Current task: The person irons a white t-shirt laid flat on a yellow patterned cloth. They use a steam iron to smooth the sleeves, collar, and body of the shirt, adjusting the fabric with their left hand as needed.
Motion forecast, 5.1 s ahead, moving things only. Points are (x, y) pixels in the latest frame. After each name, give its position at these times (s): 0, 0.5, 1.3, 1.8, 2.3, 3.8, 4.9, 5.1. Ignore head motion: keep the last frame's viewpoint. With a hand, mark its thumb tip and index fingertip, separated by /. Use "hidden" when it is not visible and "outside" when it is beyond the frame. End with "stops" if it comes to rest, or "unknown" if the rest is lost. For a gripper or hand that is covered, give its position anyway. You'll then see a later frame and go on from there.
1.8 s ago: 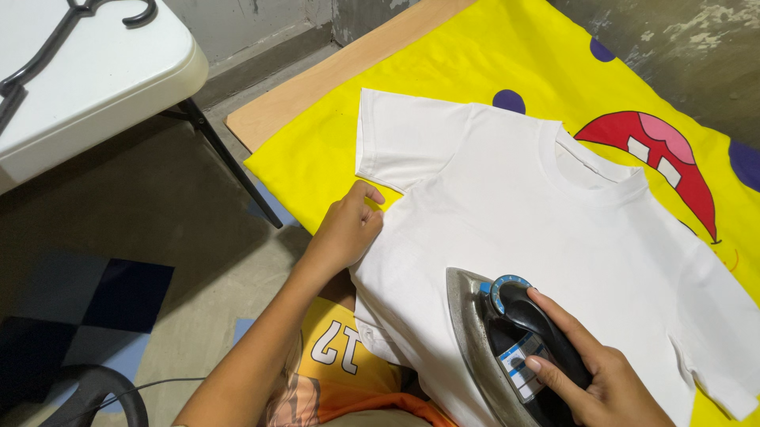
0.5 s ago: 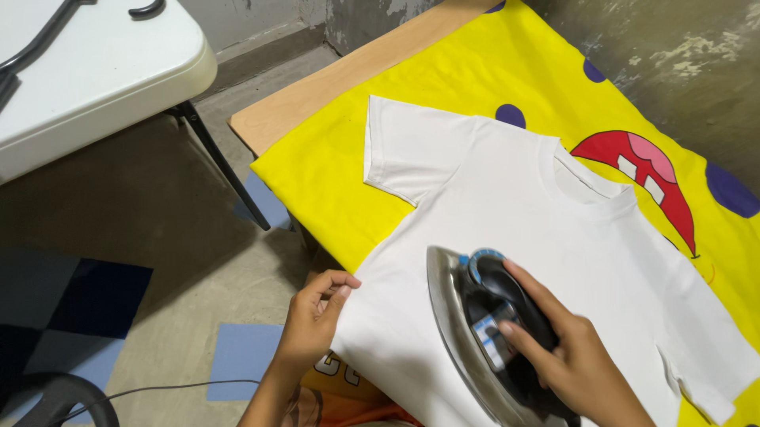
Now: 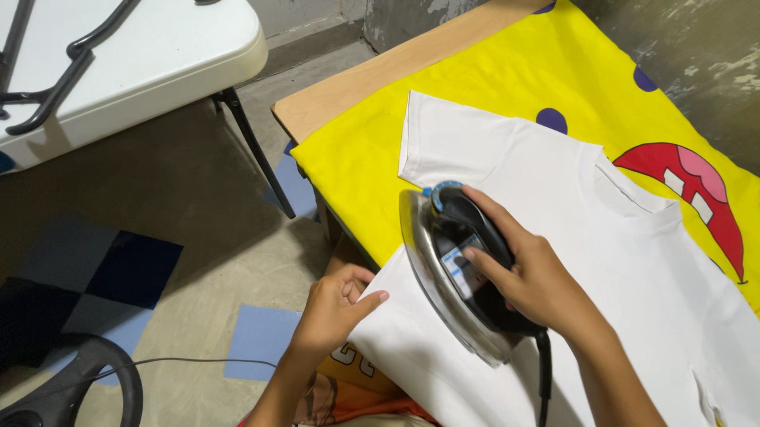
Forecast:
black and silver steam iron: (468, 270) (477, 305) (506, 345) (479, 302) (481, 294) (472, 287) (510, 307) (548, 351)
left hand: (385, 294)/(376, 280) (378, 291)/(381, 301) (373, 282)/(378, 298) (371, 289)/(380, 296) (367, 289)/(376, 297) (367, 289)/(375, 299) (368, 291)/(375, 306) (368, 292)/(373, 307)
right hand: (463, 256)/(466, 187) (483, 297)/(483, 234) (513, 338)/(512, 268) (480, 294)/(483, 223) (488, 295)/(475, 226) (480, 284)/(475, 217) (516, 295)/(530, 229) (558, 354)/(577, 289)

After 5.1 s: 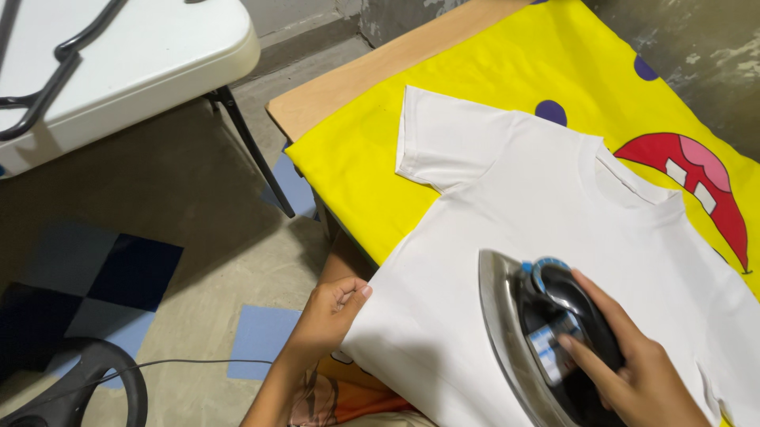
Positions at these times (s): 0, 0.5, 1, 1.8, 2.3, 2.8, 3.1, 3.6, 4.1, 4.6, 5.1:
black and silver steam iron: (551, 344) (564, 375) (454, 296) outside outside outside outside outside outside outside outside
white t-shirt: (575, 273) (580, 276) (570, 310) stops
left hand: (369, 288)/(375, 304) (390, 284)/(388, 286) (342, 242)/(333, 226) (507, 275)/(514, 235) (498, 282)/(503, 236) (491, 280)/(500, 237) (492, 280)/(500, 236) (492, 280)/(500, 236) (491, 278)/(498, 236) (573, 355)/(596, 336) (576, 321)/(566, 317)
right hand: (561, 347)/(580, 281) (577, 350)/(594, 360) (448, 258)/(467, 281) outside outside outside outside outside (632, 391)/outside outside outside

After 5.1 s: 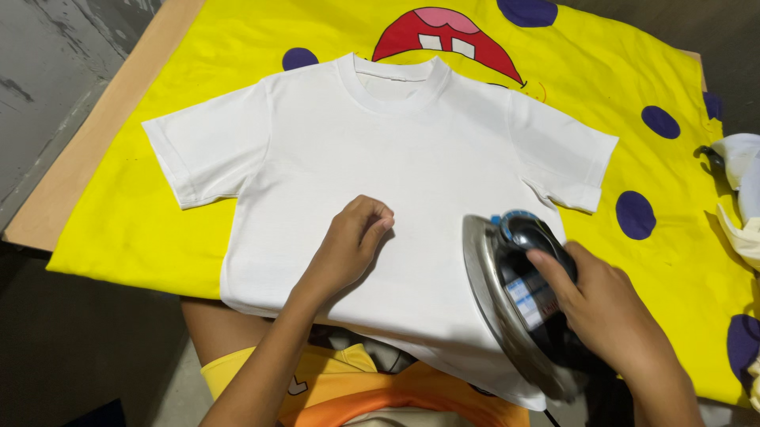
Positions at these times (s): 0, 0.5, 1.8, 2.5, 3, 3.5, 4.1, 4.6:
black and silver steam iron: (527, 301) (500, 256) (515, 253) (525, 308) (511, 237) (557, 360) outside outside
left hand: (390, 221)/(386, 222) (135, 307)/(104, 291) (258, 287)/(255, 285) (154, 291)/(153, 292) (219, 262)/(215, 254) (475, 182)/(460, 138) (575, 337)/(579, 275) (567, 419)/(590, 374)
right hand: (530, 254)/(559, 275) (503, 209)/(527, 231) (520, 196)/(521, 222) (540, 255)/(548, 284) (519, 181)/(528, 210) (580, 337)/(582, 351) outside outside

